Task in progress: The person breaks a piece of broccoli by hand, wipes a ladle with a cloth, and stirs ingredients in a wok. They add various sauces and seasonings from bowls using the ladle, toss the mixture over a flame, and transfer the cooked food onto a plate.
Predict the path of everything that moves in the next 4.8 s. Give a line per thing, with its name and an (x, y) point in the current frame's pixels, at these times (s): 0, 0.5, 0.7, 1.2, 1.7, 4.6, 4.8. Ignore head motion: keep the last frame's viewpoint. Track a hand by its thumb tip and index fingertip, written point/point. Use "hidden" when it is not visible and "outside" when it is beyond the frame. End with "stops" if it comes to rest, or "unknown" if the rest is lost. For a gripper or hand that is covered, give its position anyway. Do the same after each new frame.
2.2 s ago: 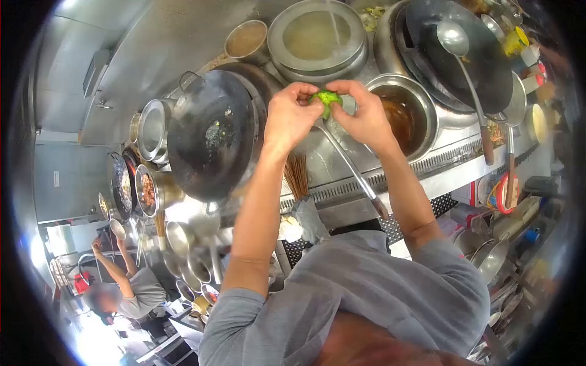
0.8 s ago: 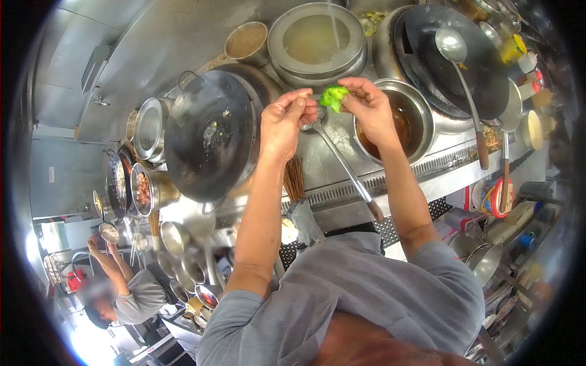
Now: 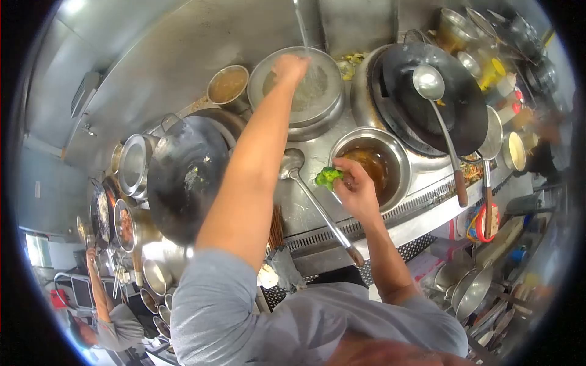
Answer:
broccoli floret: (328, 177) (236, 238) (208, 297) (263, 355) hidden hidden hidden
steel ladle with wooden grip: (319, 205) (319, 205) (319, 205) hidden hidden (335, 268) (359, 260)
folded off-white cloth: hidden hidden hidden outside outside (195, 301) (207, 323)
left hand: (299, 65)/(299, 61) (245, 249)/(233, 236) (215, 304)/(203, 300) outside outside (192, 296)/(200, 286) (206, 320)/(212, 310)
right hand: (340, 180)/(338, 163) (245, 237)/(228, 227) (216, 297)/(195, 293) (264, 356)/(259, 352) outside (364, 295)/(363, 297) (376, 311)/(376, 289)

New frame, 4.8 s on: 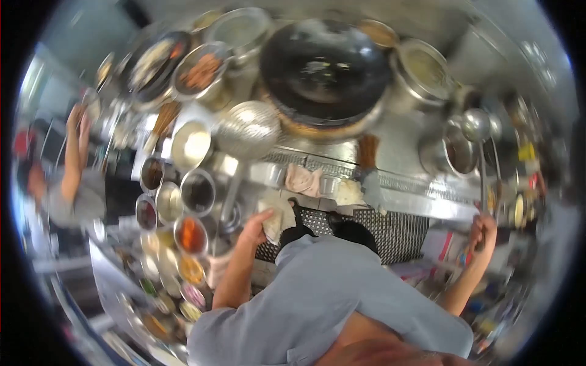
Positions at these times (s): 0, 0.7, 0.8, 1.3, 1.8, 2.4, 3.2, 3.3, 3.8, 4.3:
steel ladle with wooden grip: (483, 174) (379, 122) (362, 132) (342, 120) (357, 169) (378, 142) (364, 86) (361, 86) (284, 36) (245, 30)
folded off-white cloth: (277, 218) (297, 334) (295, 357) outside outside (267, 117) (278, 58) (247, 71) (203, 199) (184, 194)
small steel bowl: outside outside outside outside outside (277, 84) (288, 48) (261, 49) (219, 166) (202, 159)
pale shredded aromatics: outside outside outside outside outside (276, 286) (323, 76) (323, 76) (323, 76) hidden
left hand: (275, 213)/(280, 206) (281, 332)/(285, 321) (281, 353)/(279, 344) outside outside (271, 115)/(259, 103) (279, 63)/(276, 54) (258, 68)/(247, 64) (203, 182)/(204, 185) (182, 177)/(186, 180)
right hand: (484, 212)/(478, 203) (384, 153)/(381, 144) (376, 159)/(375, 153) (353, 148)/(357, 150) (356, 180)/(357, 171) (370, 165)/(369, 148) (384, 142)/(384, 126) (379, 133)/(380, 119) (295, 76)/(298, 71) (255, 35)/(251, 39)

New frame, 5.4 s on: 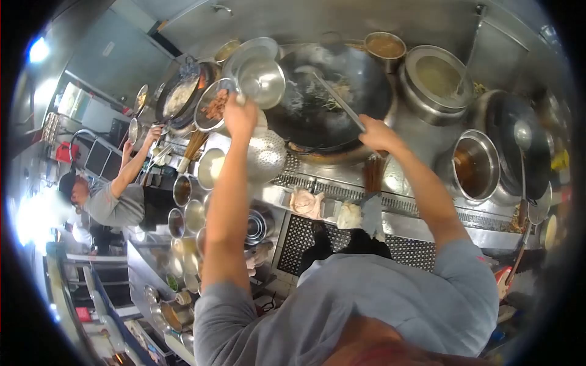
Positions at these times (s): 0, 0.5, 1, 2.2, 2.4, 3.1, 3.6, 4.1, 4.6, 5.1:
steel ladle with wooden grip: (338, 99) (347, 136) hidden (245, 233) (243, 232) (220, 230) (211, 231) (210, 235) (219, 234) (211, 235)
folded off-white cloth: (241, 100) (246, 315) outside (243, 289) (241, 291) (245, 291) (239, 281) (241, 277) (244, 278) (246, 276)
small steel bowl: (260, 83) (221, 292) outside hidden hidden hidden hidden hidden hidden hidden
left hand: (249, 100)/(238, 93) (230, 309)/(231, 303) outside (233, 286)/(241, 282) (232, 288)/(240, 284) (239, 290)/(248, 286) (232, 280)/(243, 277) (234, 274)/(244, 270) (237, 274)/(245, 267) unknown
right hand: (365, 135)/(361, 121) (360, 175)/(359, 160) (340, 166)/(341, 165) (253, 255)/(254, 246) (252, 261)/(253, 250) (239, 259)/(240, 251) (231, 267)/(232, 260) (230, 269)/(230, 262) (241, 265)/(241, 258) (232, 271)/(233, 263)

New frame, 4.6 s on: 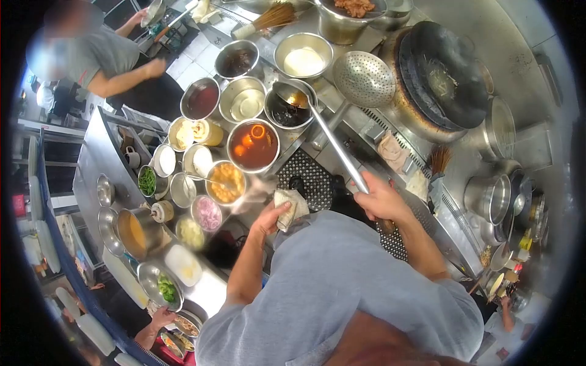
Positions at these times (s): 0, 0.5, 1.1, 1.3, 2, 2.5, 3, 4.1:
steel ladle with wooden grip: (333, 142) (340, 139) (339, 145) (349, 143) (487, 114) (481, 122) (422, 114) (247, 153)
folded off-white cloth: (291, 209) (294, 207) (296, 204) (308, 205) (452, 118) (452, 119) (420, 138) (258, 182)
right hand: (360, 197)/(355, 187) (372, 205)/(364, 193) (366, 207)/(359, 196) (373, 202)/(366, 192) (475, 151)/(474, 147) (472, 158)/(472, 154) (387, 199)/(383, 186) (248, 48)/(254, 47)

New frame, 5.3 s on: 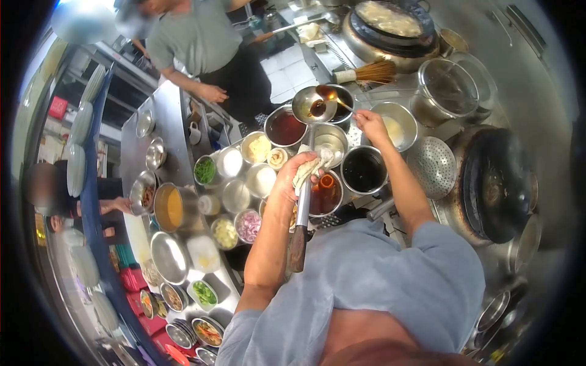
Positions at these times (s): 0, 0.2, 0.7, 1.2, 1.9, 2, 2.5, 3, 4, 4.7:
steel ladle with wooden grip: (307, 169) (293, 184) (258, 281) (243, 293) (247, 280) (246, 279) (241, 277) (235, 255) (241, 264) (227, 241)
folded off-white cloth: (311, 170) (299, 189) (276, 297) (257, 306) (261, 294) (259, 293) (256, 291) (247, 271) (255, 281) (238, 259)
small metal seasoning spoon: (240, 189) (240, 189) (240, 189) (238, 189) (234, 188) (235, 190) (233, 193) (227, 178) (250, 178) (243, 149)
left hand: (310, 151)/(314, 153) (300, 183)/(304, 179) (273, 299)/(271, 286) (252, 308)/(254, 295) (254, 293)/(257, 285) (253, 291)/(256, 283) (251, 289)/(252, 282) (241, 270)/(243, 259) (249, 279)/(249, 268) (232, 257)/(235, 243)
right hand: (357, 115)/(354, 115) (356, 115)/(356, 118) (242, 175)/(242, 163) (228, 190)/(231, 187) (232, 175)/(236, 175) (233, 175)/(237, 177) (231, 173)/(234, 174) (234, 159)/(233, 162) (242, 166)/(248, 164) (247, 131)/(249, 132)

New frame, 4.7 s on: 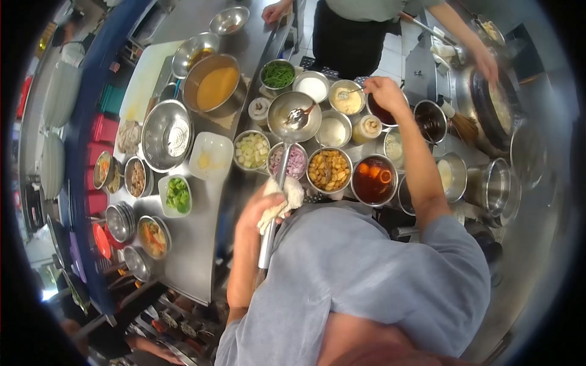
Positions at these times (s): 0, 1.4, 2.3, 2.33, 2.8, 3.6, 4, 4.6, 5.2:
steel ladle with wooden grip: (282, 172) (281, 175) (249, 250) (247, 250) (233, 217) (243, 233) (254, 221) (266, 184) (266, 207)
folded off-white cloth: (282, 200) (282, 198) (254, 253) (254, 253) (245, 235) (251, 248) (259, 235) (268, 211) (271, 213)
small metal seasoning spoon: (351, 92) (356, 81) hidden hidden hidden hidden hidden hidden hidden
yellow squeeze bottle: (367, 128) (367, 128) (367, 128) (367, 128) (367, 128) (364, 131) (369, 124) (333, 68) (372, 131)
left hand: (283, 196)/(284, 178) (287, 201)/(287, 183) (253, 248)/(254, 240) (253, 247)/(255, 238) (242, 230)/(243, 216) (253, 246)/(256, 231) (261, 229)/(265, 217) (268, 206)/(274, 191) (275, 207)/(279, 194)
right hand: (370, 83)/(367, 83) (386, 77)/(383, 78) (252, 129)/(256, 98) (250, 127)/(254, 96) (226, 114)/(211, 123) (376, 136)/(369, 107) (366, 124)/(383, 103) (314, 102)/(308, 90) (379, 126)/(388, 104)

